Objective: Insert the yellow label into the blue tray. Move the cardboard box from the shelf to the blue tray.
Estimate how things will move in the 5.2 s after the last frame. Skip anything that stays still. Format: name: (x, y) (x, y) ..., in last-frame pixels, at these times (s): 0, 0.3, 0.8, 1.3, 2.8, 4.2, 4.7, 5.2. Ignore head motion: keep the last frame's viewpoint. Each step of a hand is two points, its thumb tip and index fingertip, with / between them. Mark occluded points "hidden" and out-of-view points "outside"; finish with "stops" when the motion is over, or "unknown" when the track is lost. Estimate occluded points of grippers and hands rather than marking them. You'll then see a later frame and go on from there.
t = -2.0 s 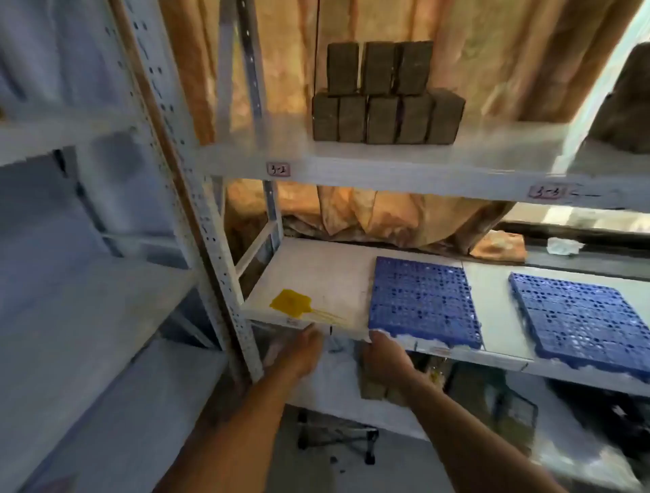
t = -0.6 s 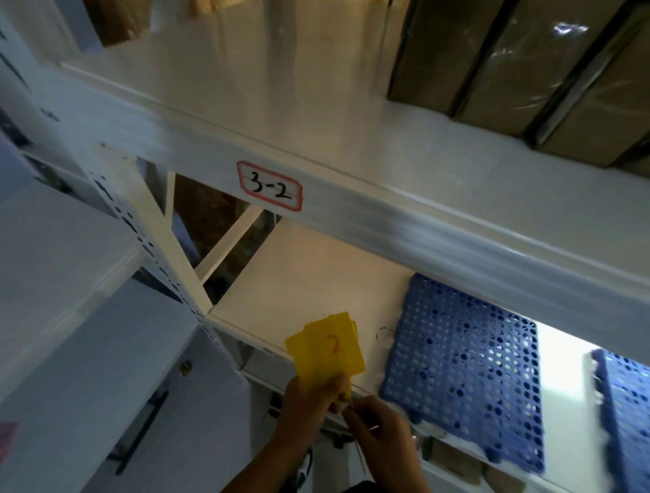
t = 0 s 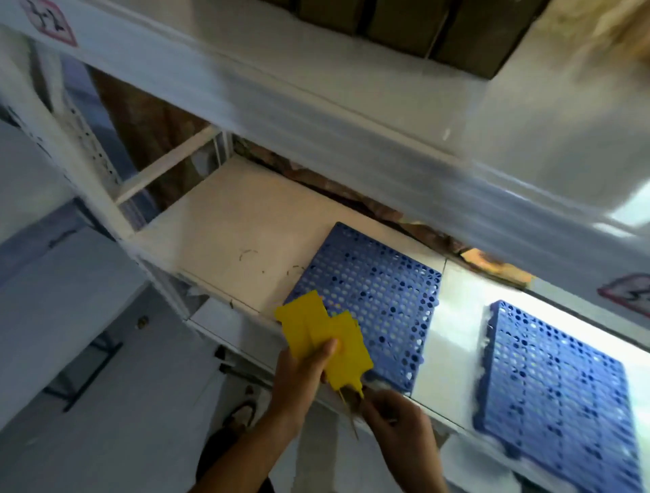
yellow label tag: (348, 351) (454, 440) (540, 429) (519, 419) stops
yellow label tag: (305, 323) (420, 417) (515, 486) (497, 485) (303, 312) (279, 303) stops
left hand: (336, 346)/(326, 344) (441, 433)/(432, 428) outside outside (243, 359)/(254, 355) (220, 298)/(231, 301) (195, 303)/(239, 281) outside
right hand: (360, 411)/(365, 417) (454, 489)/(462, 488) (569, 465)/(570, 462) (554, 446)/(553, 439) (335, 343)/(336, 337) (377, 368)/(362, 379) (285, 334)/(324, 309) outside

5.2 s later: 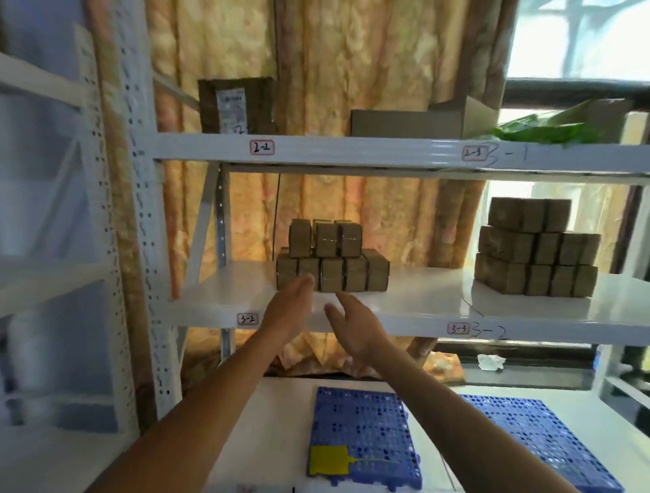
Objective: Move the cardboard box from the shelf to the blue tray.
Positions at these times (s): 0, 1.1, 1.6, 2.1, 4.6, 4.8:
small cardboard box: (300, 238) (317, 212) (408, 338) (500, 467) hidden hidden
small cardboard box: (325, 239) (343, 214) (436, 334) (536, 461) hidden hidden
left hand: (309, 280)/(318, 286) (315, 236)/(301, 209) unknown
right hand: (328, 303)/(335, 293) (343, 231)/(354, 224) unknown

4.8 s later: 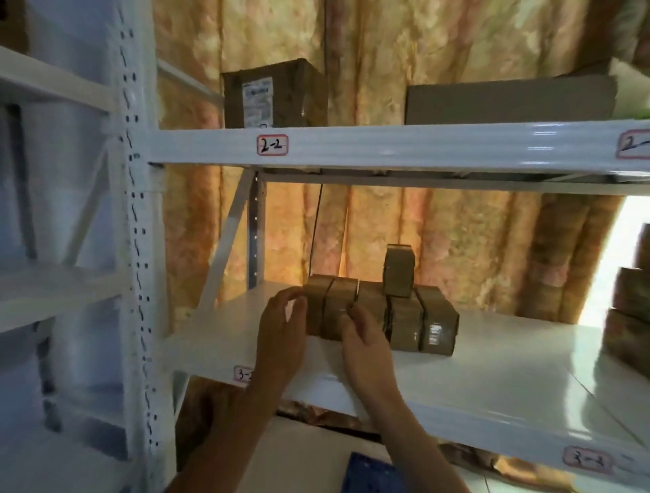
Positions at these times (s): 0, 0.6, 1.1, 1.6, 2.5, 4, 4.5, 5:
small cardboard box: (316, 303) (312, 301) (309, 290) (304, 296) outside outside stops
small cardboard box: (340, 306) (340, 304) (338, 294) (340, 299) outside outside outside outside

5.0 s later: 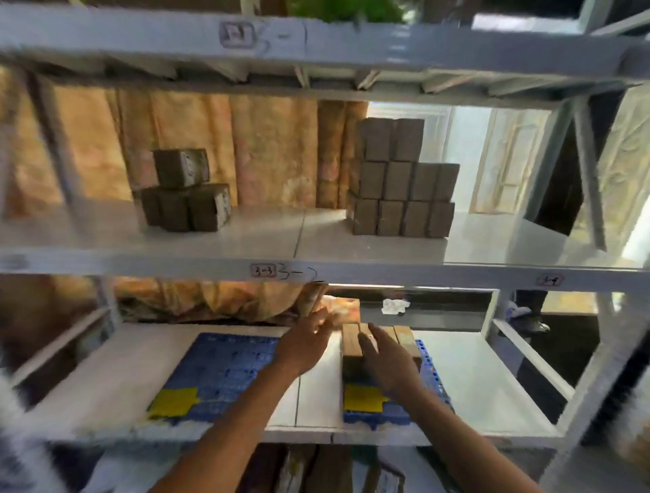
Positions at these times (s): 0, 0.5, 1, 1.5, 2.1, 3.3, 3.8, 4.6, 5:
small cardboard box: (181, 168) (181, 168) (181, 168) (181, 168) (156, 142) (386, 454) (447, 402) (425, 343) (426, 347)
small cardboard box: (150, 205) (150, 205) (150, 205) (144, 190) (119, 161) (333, 444) (411, 393) (348, 325) (352, 329)
left hand: (333, 317)/(333, 312) (141, 248)/(163, 233) (137, 179)/(140, 172) (152, 191)/(147, 175) (119, 179)/(96, 162) outside/(313, 441) (430, 427)/(405, 390) (363, 326)/(346, 319) (367, 333)/(352, 323)
right hand: (361, 333)/(366, 321) (177, 266)/(192, 243) (144, 199)/(184, 166) (149, 166)/(184, 137) (140, 158)/(167, 155) (355, 486)/(386, 464) (432, 410)/(448, 403) (427, 343)/(428, 348) (437, 351)/(439, 356)

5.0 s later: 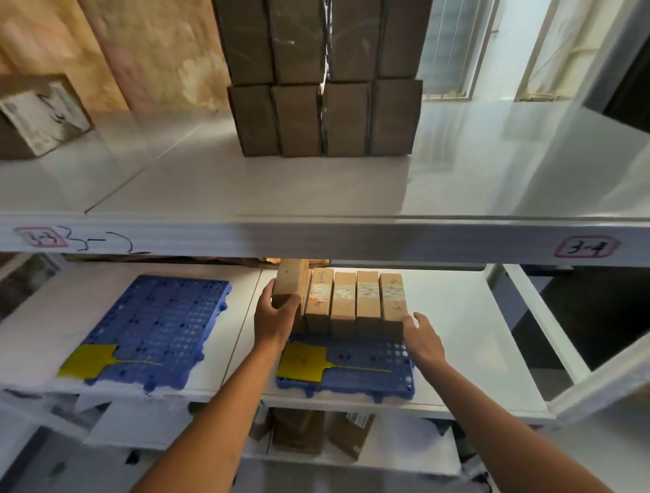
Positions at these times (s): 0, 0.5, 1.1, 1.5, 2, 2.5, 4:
small cardboard box: outside outside outside outside outside outside (287, 378)
small cardboard box: (43, 115) (43, 115) (43, 115) (43, 115) (43, 115) outside (305, 412)
left hand: (299, 295)/(286, 278) (265, 280)/(256, 268) outside/(36, 262) outside outside outside (251, 428)/(260, 393)
right hand: (404, 311)/(411, 313) (393, 304)/(390, 308) (97, 318)/(149, 270) outside outside/(39, 90) outside (280, 428)/(328, 409)

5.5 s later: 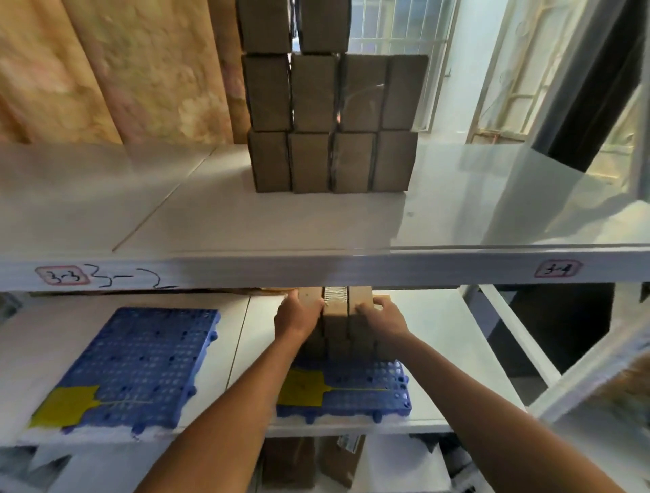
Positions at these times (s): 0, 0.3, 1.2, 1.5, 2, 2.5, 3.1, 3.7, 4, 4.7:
small cardboard box: (265, 25) (265, 25) (265, 25) (265, 25) (265, 25) (265, 25) outside (59, 62) outside (20, 357)
small cardboard box: (324, 25) (324, 25) (324, 25) (324, 25) (324, 25) (324, 25) outside (164, 71) outside (35, 353)
left hand: (320, 298)/(298, 291) (312, 292)/(301, 287) (271, 312)/(275, 287) (178, 406)/(226, 332) (75, 231)/(176, 210) outside/(223, 6) outside outside outside outside
right hand: (359, 304)/(366, 302) (370, 301)/(371, 305) (312, 308)/(327, 284) (283, 381)/(299, 336) (237, 240)/(283, 198) (319, 2)/outside outside (84, 74)/(128, 23) outside outside/(24, 343)

